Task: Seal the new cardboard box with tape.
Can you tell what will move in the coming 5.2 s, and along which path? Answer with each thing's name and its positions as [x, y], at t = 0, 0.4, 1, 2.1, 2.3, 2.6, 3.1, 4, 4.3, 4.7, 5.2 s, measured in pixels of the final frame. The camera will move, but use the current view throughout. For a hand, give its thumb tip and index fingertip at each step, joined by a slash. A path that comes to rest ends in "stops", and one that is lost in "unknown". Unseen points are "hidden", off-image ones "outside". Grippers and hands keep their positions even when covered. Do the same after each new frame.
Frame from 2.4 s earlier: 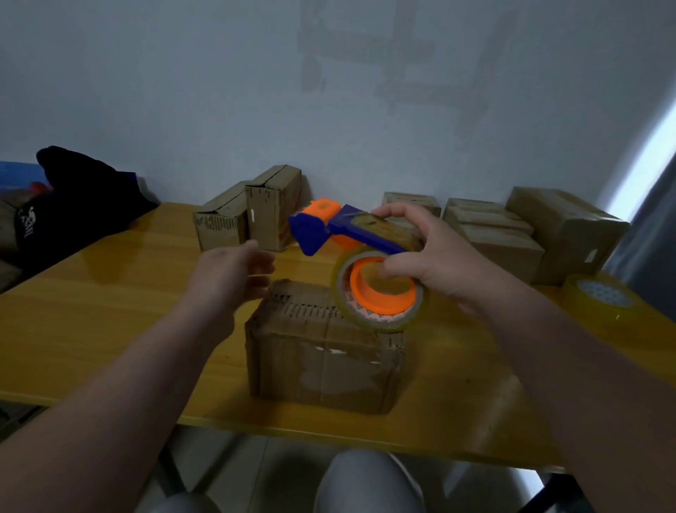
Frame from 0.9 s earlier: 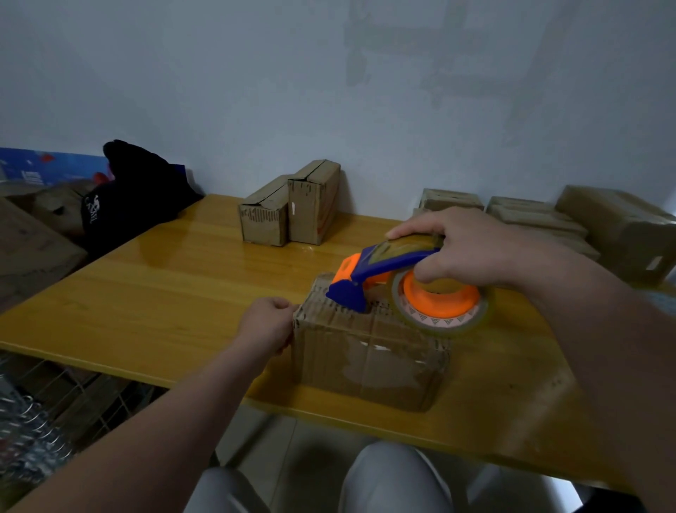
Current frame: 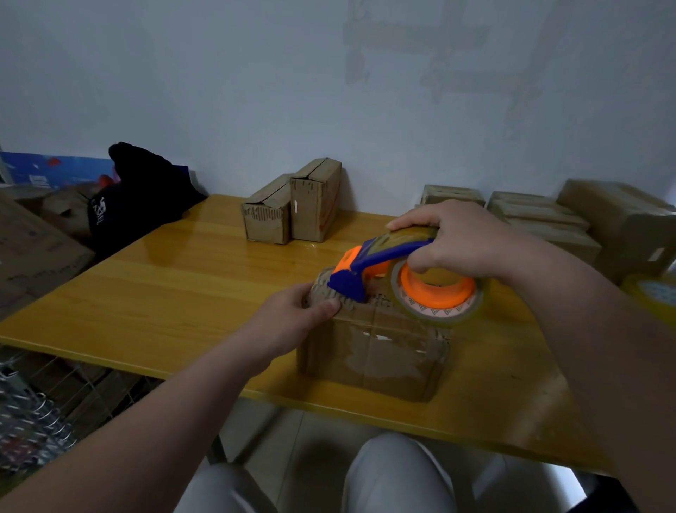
small cardboard box with red-lettered white tape: [372, 341] [373, 338] [376, 332] [343, 319] [343, 321] [343, 317] [322, 306] [324, 307] [321, 306] stops
blue and orange tape dispenser with tape roll: [412, 271] [412, 268] [477, 293] [431, 294] [451, 310] [448, 311] [416, 304] [449, 341] [434, 324] [432, 325] [439, 334]
left hand: [337, 300]/[335, 290] [362, 291]/[364, 265] [361, 300]/[349, 257] [357, 324]/[341, 254] [357, 324]/[340, 253] [397, 331]/[373, 261] [364, 312]/[370, 268] [364, 314]/[363, 255] [369, 288]/[365, 255] stops
right hand: [402, 264]/[378, 228] [402, 257]/[389, 218] [479, 298]/[459, 256] [435, 296]/[426, 257] [455, 315]/[448, 274] [451, 319]/[449, 277] [416, 313]/[419, 268] [445, 344]/[432, 305] [424, 320]/[411, 288] [430, 314]/[429, 310] [436, 321]/[446, 315]

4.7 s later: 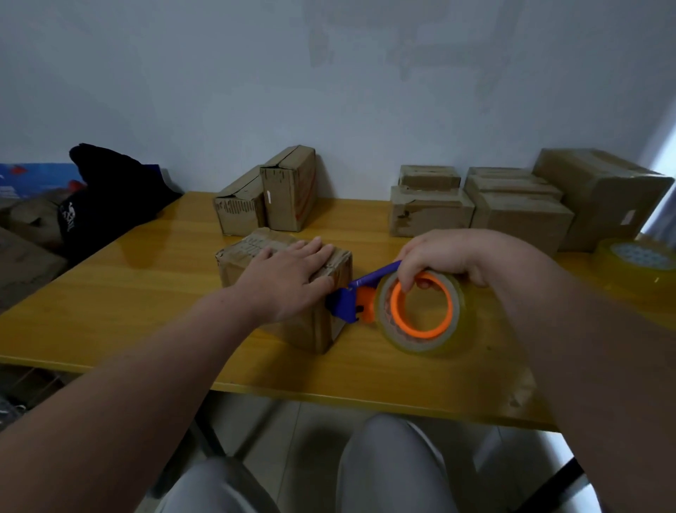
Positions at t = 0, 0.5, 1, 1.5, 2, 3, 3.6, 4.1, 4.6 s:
small cardboard box with red-lettered white tape: [286, 292] [287, 293] [290, 297] [297, 292] [305, 290] [315, 300] stops
blue and orange tape dispenser with tape roll: [401, 303] [407, 310] [425, 295] [396, 287] [399, 290] [413, 269] [387, 256] [419, 288] [414, 294]
left hand: [335, 272]/[334, 237] [334, 275]/[334, 237] [321, 279]/[336, 243] [328, 282]/[326, 241] [323, 315]/[335, 247] [351, 270]/[338, 239] [315, 242]/[317, 246] [256, 259]/[254, 272] [256, 271]/[257, 287]
right hand: [398, 292]/[398, 288] [403, 298]/[413, 292] [410, 282]/[423, 267] [380, 283]/[410, 245] [388, 288]/[418, 253] [408, 272]/[436, 237] [386, 279]/[395, 211] [424, 305]/[405, 239] [417, 306]/[393, 248]

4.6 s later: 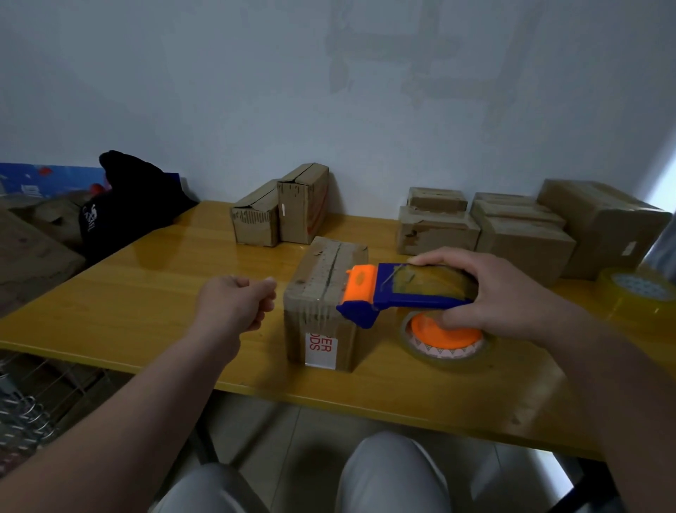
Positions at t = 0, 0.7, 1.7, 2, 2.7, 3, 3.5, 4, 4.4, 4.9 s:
small cardboard box with red-lettered white tape: [325, 304] [325, 304] [318, 302] [318, 298] [298, 292] [301, 293] [304, 293] stops
blue and orange tape dispenser with tape roll: [423, 307] [412, 322] [392, 327] [389, 326] [352, 316] [408, 322] [393, 338] [387, 353] [404, 356] [412, 330]
left hand: [273, 278]/[273, 293] [283, 315]/[283, 331] [317, 324]/[310, 254] [338, 324]/[335, 261] [303, 314]/[321, 260] [297, 314]/[320, 268] [306, 310]/[324, 265] [300, 310]/[324, 267] [300, 305]/[325, 265] [323, 306]/[329, 284]
right hand: [424, 319]/[405, 263] [427, 342]/[407, 281] [413, 348]/[400, 289] [414, 351]/[402, 292] [374, 337]/[366, 277] [420, 336]/[399, 273] [389, 338]/[367, 288] [388, 334]/[378, 328] [384, 333]/[386, 299] [407, 333]/[397, 294]

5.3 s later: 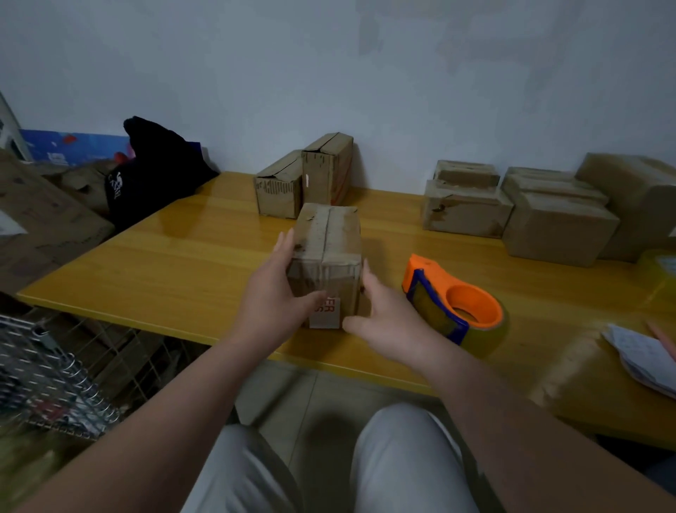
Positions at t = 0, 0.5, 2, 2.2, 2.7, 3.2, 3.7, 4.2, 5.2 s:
small cardboard box with red-lettered white tape: [326, 267] [322, 236] [338, 283] [337, 285] [339, 287] [353, 288] [363, 293] stops
left hand: [326, 294]/[292, 223] [327, 190]/[296, 128] [337, 216]/[314, 173] [334, 215]/[318, 176] [353, 233]/[353, 194] [328, 252]/[337, 228] [337, 283]/[339, 283] [285, 232]/[319, 254] [292, 240]/[323, 258]
right hand: [339, 317]/[359, 249] [373, 213]/[388, 179] [407, 181]/[404, 237] [359, 191]/[362, 195] [373, 187]/[354, 198] [347, 220]/[339, 221] [344, 334]/[330, 258] [353, 368]/[321, 262] [348, 361]/[321, 273]

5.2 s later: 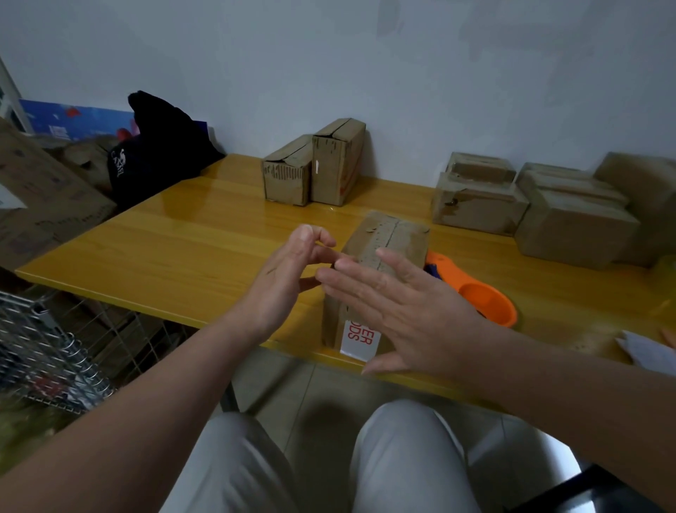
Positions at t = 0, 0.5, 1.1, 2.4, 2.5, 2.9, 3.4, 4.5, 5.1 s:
small cardboard box with red-lettered white tape: [374, 288] [379, 288] [389, 296] [392, 283] [392, 282] [391, 278] [391, 279] stops
blue and orange tape dispenser with tape roll: [470, 294] [470, 294] [470, 294] [489, 293] [489, 293] [491, 292] [492, 250] [477, 243] [503, 279]
left hand: [306, 229]/[336, 249] [313, 229]/[339, 250] [391, 239]/[367, 240] [351, 252]/[438, 236] [361, 253]/[426, 226] [405, 292]/[414, 235] [378, 299]/[420, 244] [394, 193]/[404, 214] [328, 236]/[318, 250]
right hand: [358, 358]/[334, 265] [356, 382]/[334, 282] [425, 346]/[412, 334] [478, 284]/[511, 275] [481, 288]/[513, 275] [491, 288]/[518, 261] [493, 257]/[522, 219] [479, 264]/[512, 196] [502, 299]/[493, 219]

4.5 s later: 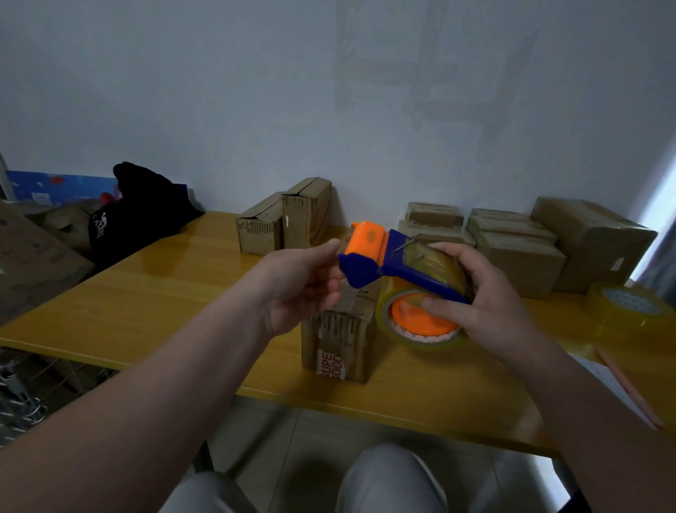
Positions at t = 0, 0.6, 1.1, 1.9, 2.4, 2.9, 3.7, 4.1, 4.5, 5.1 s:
small cardboard box with red-lettered white tape: [340, 323] [340, 323] [340, 323] [342, 316] [329, 308] [333, 308] [335, 308] [333, 308] [320, 288] [339, 324]
blue and orange tape dispenser with tape roll: [409, 283] [431, 313] [431, 324] [423, 331] [394, 327] [450, 346] [415, 352] [432, 323] [439, 342] [444, 353]
left hand: [338, 246]/[347, 263] [289, 284]/[281, 297] [298, 301]/[295, 320] [321, 327]/[306, 265] [314, 319]/[344, 281] [315, 315]/[342, 285] [327, 311]/[353, 280] [327, 307]/[345, 286] [323, 233]/[338, 234] [368, 251]/[360, 241]
right hand: [412, 301]/[428, 245] [432, 330]/[415, 264] [435, 341]/[419, 283] [435, 353]/[422, 290] [398, 347]/[396, 283] [459, 376]/[437, 305] [415, 339]/[397, 313] [411, 315]/[428, 275] [436, 352]/[417, 307] [381, 299]/[377, 263]

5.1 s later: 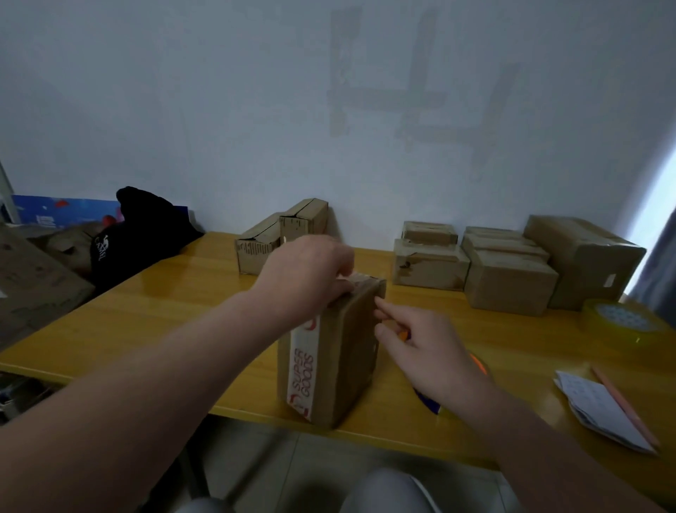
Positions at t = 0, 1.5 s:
left hand: [360, 274]/[353, 264] [352, 310]/[370, 286]
right hand: [373, 320]/[370, 285] [363, 279]/[371, 288]

